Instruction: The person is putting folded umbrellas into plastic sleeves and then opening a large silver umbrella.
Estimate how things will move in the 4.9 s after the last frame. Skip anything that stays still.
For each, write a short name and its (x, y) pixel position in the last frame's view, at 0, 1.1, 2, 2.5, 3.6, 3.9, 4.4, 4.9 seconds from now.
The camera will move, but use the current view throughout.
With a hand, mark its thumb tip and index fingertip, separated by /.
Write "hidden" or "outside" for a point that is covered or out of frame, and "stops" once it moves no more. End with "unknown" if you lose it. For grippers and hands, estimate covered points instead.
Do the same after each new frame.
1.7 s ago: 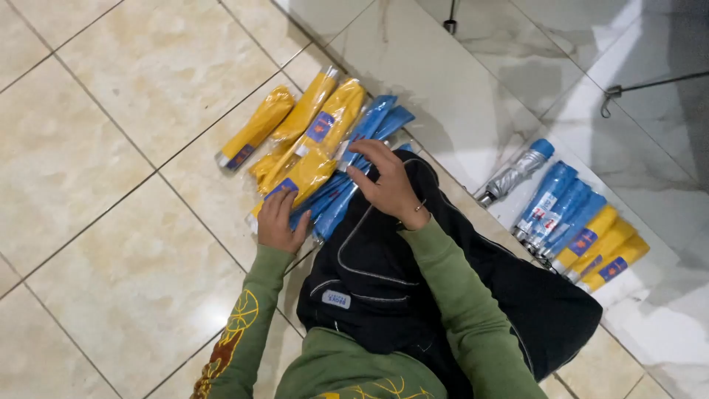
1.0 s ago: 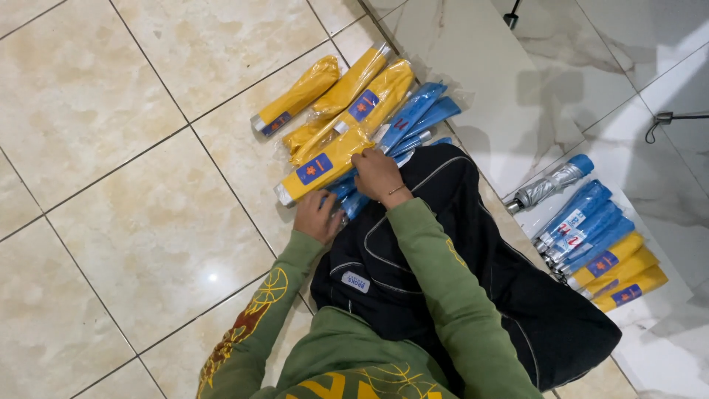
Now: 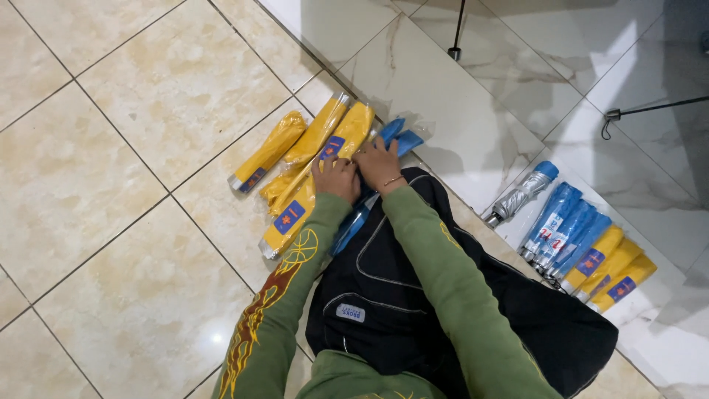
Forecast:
blue fabric umbrella sleeve: hidden (532, 224) (505, 221) (500, 222) (499, 217) (500, 227) (558, 268) (544, 251)
clear printed plastic wrapper: hidden (571, 226) (549, 230) (549, 233) (552, 217) (525, 205) (508, 175) (528, 167)
left hand: (354, 174)/(355, 167) (525, 251)/(515, 238) (520, 243)/(508, 226) (522, 200)/(472, 190) (514, 202)/(477, 181) (505, 189)/(465, 173) (484, 165)/(451, 157) (523, 224)/(492, 211)
right hand: (361, 163)/(354, 163) (509, 257)/(536, 232) (513, 248)/(521, 236) (513, 254)/(530, 242) (509, 253)/(528, 242) (517, 260)/(531, 249) (583, 302)/(591, 299) (555, 278)/(570, 272)

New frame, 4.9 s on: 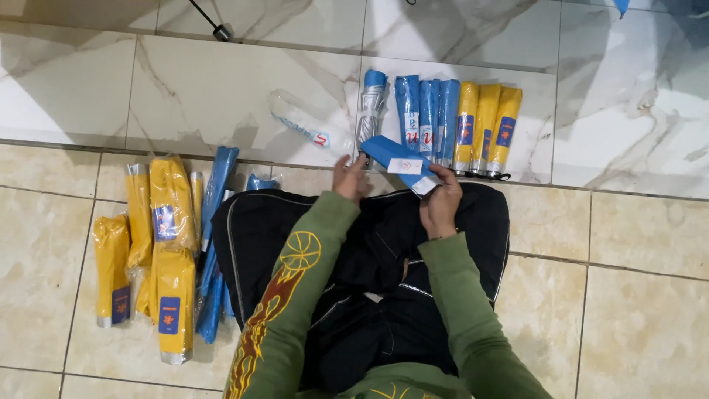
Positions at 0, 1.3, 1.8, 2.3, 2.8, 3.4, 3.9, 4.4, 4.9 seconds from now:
blue fabric umbrella sleeve: (401, 164) (356, 179) (350, 176) (347, 178) (356, 179) (327, 141) (321, 115) (318, 114) (305, 117)
folded silver and blue umbrella: (370, 113) (370, 113) (370, 113) (370, 113) (370, 113) (370, 113) (370, 113) (371, 108) (398, 159)
left hand: (367, 155)/(347, 157) (386, 192)/(363, 170) (379, 181)/(361, 170) (365, 174)/(356, 169) (382, 181)/(367, 174) (355, 146)/(345, 144) (352, 114)/(334, 114) (340, 109)/(335, 111) (317, 107)/(323, 111)
right hand: (427, 179)/(432, 167) (379, 213)/(381, 204) (380, 213)/(385, 201) (381, 218)/(386, 196) (381, 206)/(384, 194) (384, 187)/(393, 161) (370, 141)/(382, 127) (361, 127)/(383, 103) (413, 153)/(385, 153)

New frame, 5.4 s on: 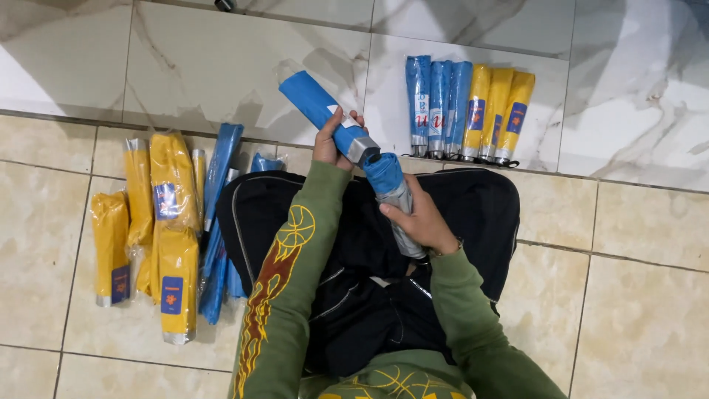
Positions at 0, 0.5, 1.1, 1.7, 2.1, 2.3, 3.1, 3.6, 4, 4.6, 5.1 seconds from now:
blue fabric umbrella sleeve: (327, 116) (332, 115) (339, 102) (338, 96) (341, 94) (336, 96) (348, 94) (378, 101) (386, 113) (372, 108) (361, 117)
folded silver and blue umbrella: (397, 205) (388, 204) (388, 206) (394, 213) (396, 223) (392, 216) (395, 206) (399, 207) stops
left hand: (341, 107)/(350, 112) (350, 117)/(361, 119) (368, 131)/(365, 127) (371, 137)/(364, 124) (380, 143)/(369, 127) (384, 146)/(369, 131) (384, 137)/(367, 115) (387, 147)/(337, 119) (376, 157)/(382, 147) (377, 151)/(379, 148) (379, 157)/(388, 146)
right hand: (380, 209)/(388, 179) (375, 208)/(391, 170) (375, 209)/(386, 169) (375, 204)/(380, 168) (384, 197)/(377, 196) (370, 201)/(383, 166) (371, 197)/(394, 140) (380, 196)/(393, 145) (382, 193)/(393, 146) (386, 185)/(392, 153) (383, 183)/(386, 153)

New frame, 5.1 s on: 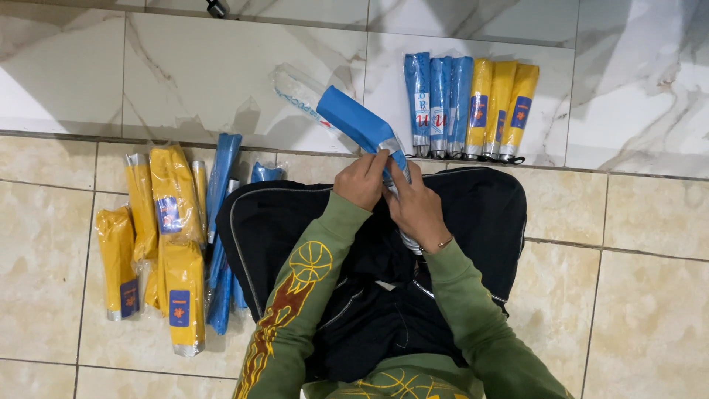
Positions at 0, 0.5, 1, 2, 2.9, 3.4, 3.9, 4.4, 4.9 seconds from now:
blue fabric umbrella sleeve: (358, 122) (354, 125) (363, 128) (345, 131) (353, 135) (358, 142) (334, 128) (342, 123) (345, 145)
folded silver and blue umbrella: (404, 208) (403, 210) (405, 211) (425, 203) (407, 216) (408, 216) (403, 220) (401, 213) (403, 213)
left hand: (379, 162)/(387, 150) (375, 165)/(381, 157) (384, 169)/(385, 151) (389, 175)/(381, 149) (377, 155)/(373, 150) (367, 161)/(368, 159) (374, 166)/(373, 164) (360, 164)/(367, 155) (364, 172)/(367, 155)
right hand: (383, 189)/(385, 158) (387, 194)/(393, 149) (394, 188)/(395, 146) (413, 176)/(431, 146) (395, 202)/(392, 158) (396, 190)/(390, 161) (381, 197)/(384, 160) (386, 195)/(389, 155) (386, 194)/(389, 153)

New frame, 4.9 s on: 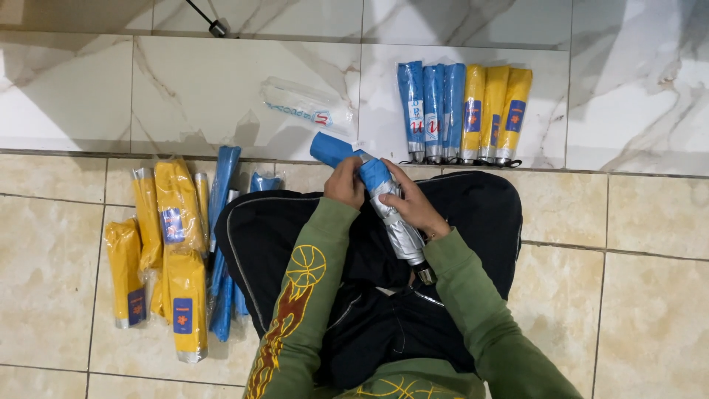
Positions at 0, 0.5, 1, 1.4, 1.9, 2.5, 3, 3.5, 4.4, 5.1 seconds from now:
blue fabric umbrella sleeve: (338, 152) (334, 153) (330, 152) (340, 146) (334, 141) (332, 145) (338, 147) (350, 139) (371, 130) (365, 130)
left hand: (357, 178)/(360, 161) (364, 174)/(365, 160) (364, 173)/(364, 153) (365, 168)/(363, 157) (366, 169)/(367, 166) (380, 171)/(374, 169) (370, 173)/(367, 166) (369, 172)/(372, 156) (371, 167)/(372, 158) (372, 163)/(373, 161)
right hand: (378, 198)/(380, 159) (390, 181)/(388, 157) (390, 181)/(390, 156) (384, 184)/(394, 151) (381, 185)/(388, 160) (381, 183)/(390, 157) (379, 195)/(387, 160) (385, 186)/(389, 153) (380, 188)/(393, 151) (382, 187)/(387, 165)

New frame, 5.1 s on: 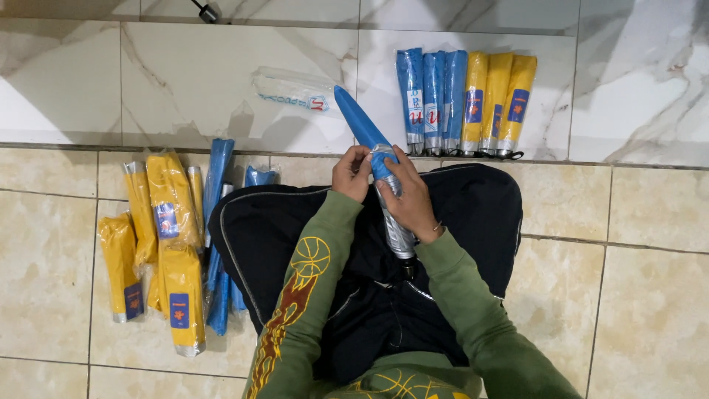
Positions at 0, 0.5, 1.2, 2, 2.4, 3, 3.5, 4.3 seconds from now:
left hand: (369, 156)/(370, 154) (372, 157)/(374, 154) (374, 165)/(379, 153) (377, 161)/(377, 156) (378, 162)/(379, 154) (377, 164)/(384, 154) (379, 165)/(379, 160) (386, 165)/(387, 166)
right hand: (379, 182)/(384, 159) (382, 180)/(379, 154) (383, 181)/(394, 149) (383, 183)/(390, 162) (385, 175)/(388, 155) (389, 175)/(396, 152) (387, 178)/(391, 157) (391, 176)/(398, 151)

